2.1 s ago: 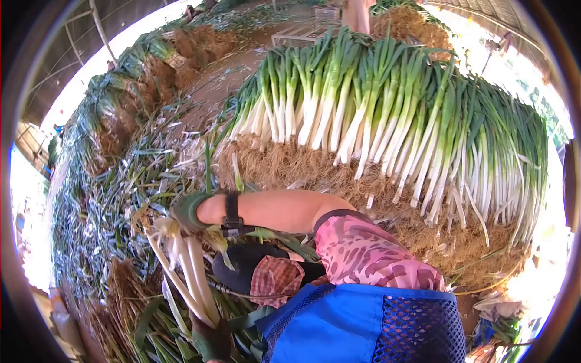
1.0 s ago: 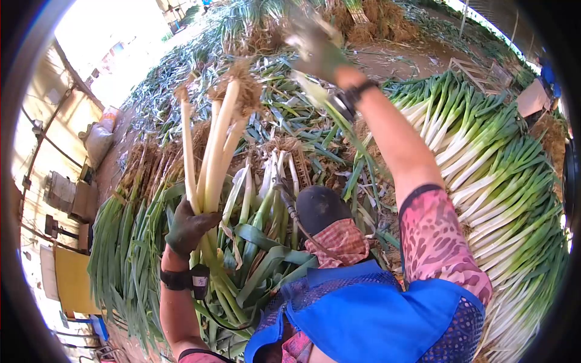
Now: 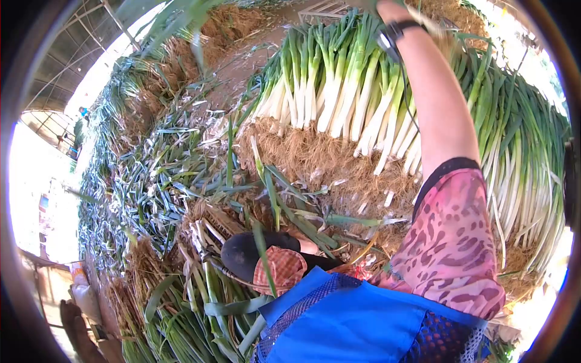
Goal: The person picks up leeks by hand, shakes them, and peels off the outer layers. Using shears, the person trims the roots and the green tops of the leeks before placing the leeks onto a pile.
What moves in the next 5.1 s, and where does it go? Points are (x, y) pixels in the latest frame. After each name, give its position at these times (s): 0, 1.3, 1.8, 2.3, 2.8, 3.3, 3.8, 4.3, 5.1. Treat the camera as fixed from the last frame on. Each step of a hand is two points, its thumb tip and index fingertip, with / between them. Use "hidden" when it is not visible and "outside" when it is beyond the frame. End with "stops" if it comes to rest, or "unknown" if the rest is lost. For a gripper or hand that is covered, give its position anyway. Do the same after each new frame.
bunch of leeks with loose skins: (213, 286) (213, 286) (213, 286) (213, 286) (208, 274) (224, 271) (212, 279) (183, 279) (168, 293)
leek with long green leaves: hidden (180, 294) outside hidden hidden hidden hidden hidden hidden
metal trimming tool: hidden (192, 264) (224, 221) hidden hidden hidden hidden hidden hidden
left hand: (74, 283)/(60, 260) (183, 291)/(186, 291) (106, 356)/(106, 346) unknown
right hand: outside (213, 281)/(216, 280) (225, 235)/(226, 227) (223, 257)/(227, 262) (211, 260)/(206, 263) (221, 259)/(225, 260) (216, 261)/(217, 266) (204, 254)/(207, 254) (180, 271)/(168, 234)

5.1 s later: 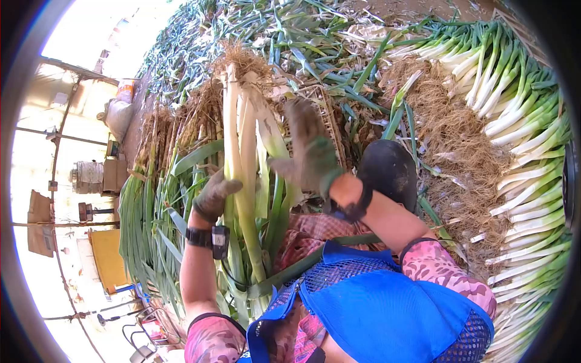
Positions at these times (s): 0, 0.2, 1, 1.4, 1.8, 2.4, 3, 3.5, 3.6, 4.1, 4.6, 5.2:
bunch of leeks with loose skins: (245, 181) (251, 194) (258, 215) (274, 218) (246, 230) (219, 228) (210, 233) (176, 248) (177, 249) (176, 235) (179, 236) (259, 200)
handful of peeled leek skins: hidden hidden (379, 8) (321, 145) (359, 16) (291, 130) (274, 225) (303, 168) (321, 101) (312, 234) hidden hidden
left hand: (241, 186)/(254, 171) (254, 218)/(265, 189) (277, 230)/(276, 203) (292, 228)/(277, 208) (264, 250)/(264, 219) (223, 257)/(241, 218) (212, 234)/(225, 207) (178, 252)/(188, 224) (176, 251)/(186, 224) (183, 242)/(194, 217) (190, 240)/(201, 215) (162, 200)/(171, 163)
right hand: (275, 157)/(296, 104) (273, 100)/(301, 64) outside (291, 105)/(294, 102) outside (265, 146)/(256, 137) (290, 246)/(278, 239) (312, 157)/(294, 155) (333, 90)/(324, 87) (336, 233)/(327, 225) (135, 149)/(120, 147) (226, 54)/(201, 43)

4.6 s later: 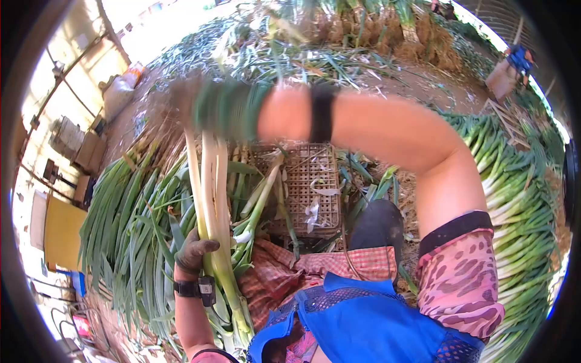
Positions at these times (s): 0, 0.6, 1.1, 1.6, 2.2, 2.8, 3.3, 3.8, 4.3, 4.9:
bunch of leeks with loose skins: (216, 236) (427, 182) hidden (512, 242) (509, 205) hidden hidden hidden hidden hidden
long single leek: (258, 209) (258, 209) (258, 209) (258, 209) (262, 206) (278, 229) (258, 242) (164, 234) (161, 262) (170, 261)
strip of leek skin and leaves: hidden hidden hidden hidden hidden (314, 207) (326, 189) (267, 247) (202, 168) (379, 102)
left hand: (217, 246)/(225, 225) (270, 185)/(277, 156) (306, 55)/(299, 26) (303, 200)/(295, 178) (272, 209)/(268, 209) (283, 254)/(286, 251) (251, 276)/(254, 273) (178, 255)/(185, 252) (187, 297)/(190, 291) (195, 293)/(195, 284)
right hand: (210, 124)/(191, 113) (415, 119)/(408, 105) unknown

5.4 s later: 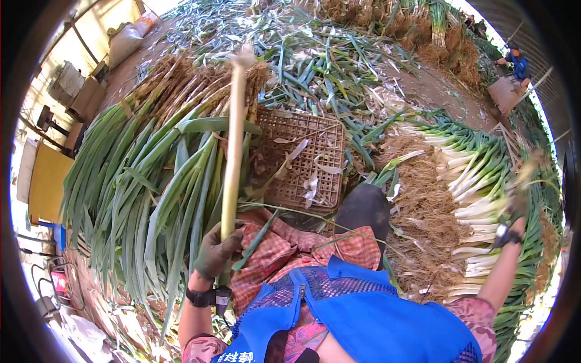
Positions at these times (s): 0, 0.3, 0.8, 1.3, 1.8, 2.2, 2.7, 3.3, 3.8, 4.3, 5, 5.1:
long single leek: (230, 200) (258, 202) (266, 213) (383, 219) (540, 256) (477, 305) hidden hidden hidden hidden hidden hidden
leek with roots: hidden hidden hidden hidden hidden hidden hidden hidden (161, 155) (159, 137) (129, 152) (121, 143)
strip of leek skin and leaves: (522, 181) (422, 250) hidden hidden hidden hidden hidden hidden hidden hidden hidden hidden
left hand: (240, 234)/(241, 226) (259, 245)/(258, 237) (269, 257)/(266, 246) (347, 257)/(343, 239) (493, 230)/(530, 195) (328, 233)/(326, 238) (354, 212)/(353, 210) (212, 157)/(207, 136) (249, 172)/(242, 155) (158, 145)/(150, 135) (135, 156)/(133, 165) (126, 145)/(130, 155)
right hand: (521, 193)/(518, 200) (443, 225)/(444, 225) (275, 64)/(281, 35) (398, 220)/(388, 207) (532, 264)/(531, 263) (475, 301)/(471, 305) (449, 228)/(451, 216) (302, 113)/(286, 121) (341, 227)/(343, 230) (338, 117)/(337, 112) (352, 186)/(348, 183) (353, 170)/(348, 173)

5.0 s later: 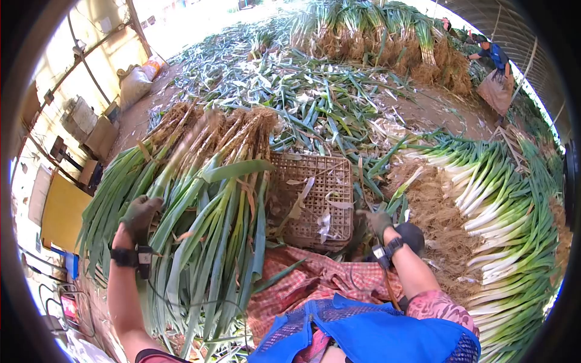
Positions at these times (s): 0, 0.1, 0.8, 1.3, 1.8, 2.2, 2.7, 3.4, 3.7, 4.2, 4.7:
metal trimming tool: hidden hidden (375, 221) (327, 237) (333, 232) (334, 267) (324, 218) (337, 228) (340, 244) (324, 258) (313, 223)
leek with roots: (156, 192) (155, 183) (302, 255) (312, 255) (309, 251) (315, 258) (318, 252) (323, 242) stops
slender leek: hidden hidden hidden hidden hidden (269, 212) (269, 212) (276, 211) (297, 240) (301, 242) (310, 250)
left hand: (160, 196)/(158, 205) (156, 186)/(159, 195) (296, 258)/(293, 258) (308, 260)/(302, 260) (304, 255)/(302, 255) (312, 257)/(308, 256) (312, 258)/(307, 258) (282, 219)/(277, 215) (303, 247)/(287, 247) (312, 258)/(294, 241) (317, 270)/(301, 256)
right hand: (362, 218)/(359, 215) (362, 202)/(357, 206) (377, 247)/(375, 247) (333, 242)/(343, 217) (334, 250)/(340, 246) (339, 288)/(344, 280) (320, 233)/(328, 230) (337, 245)/(343, 240) (345, 269)/(344, 264) (335, 281)/(338, 269) (314, 242)/(320, 239)

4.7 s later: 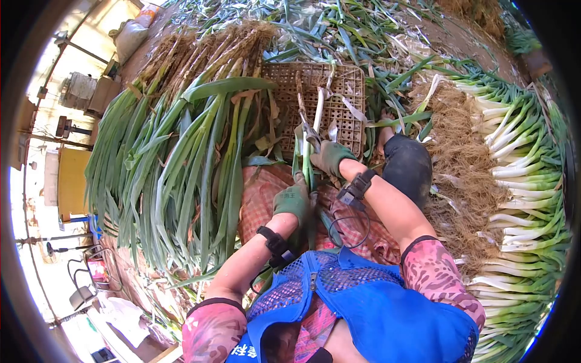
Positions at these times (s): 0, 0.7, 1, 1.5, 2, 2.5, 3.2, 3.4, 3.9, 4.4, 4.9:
metal trimming tool: (312, 136) (306, 111) (302, 117) (329, 149) (338, 159) (348, 171) (329, 174) (333, 151) (334, 141) (333, 123) (329, 108)
slender leek: (306, 168) (303, 157) (304, 158) (306, 155) (306, 155) hidden hidden hidden hidden hidden hidden
pair of leeks with roots: hidden hidden (230, 142) (235, 128) (285, 132) (293, 147) (297, 152) stops
left hand: (313, 194)/(296, 176) (313, 190)/(295, 176) (315, 191)/(299, 177) (244, 146)/(229, 134) (279, 153)/(262, 145) (291, 156)/(287, 160) (302, 165)/(295, 167) stops
right hand: (312, 159)/(322, 156) (305, 128)/(315, 128) (307, 138)/(315, 136) (332, 173)/(343, 165) (339, 172)/(351, 170) (349, 203)/(356, 199) (331, 201)/(343, 194) (333, 173)/(343, 171) (329, 157)/(338, 152) (327, 137)/(341, 136) (324, 123)/(334, 124)

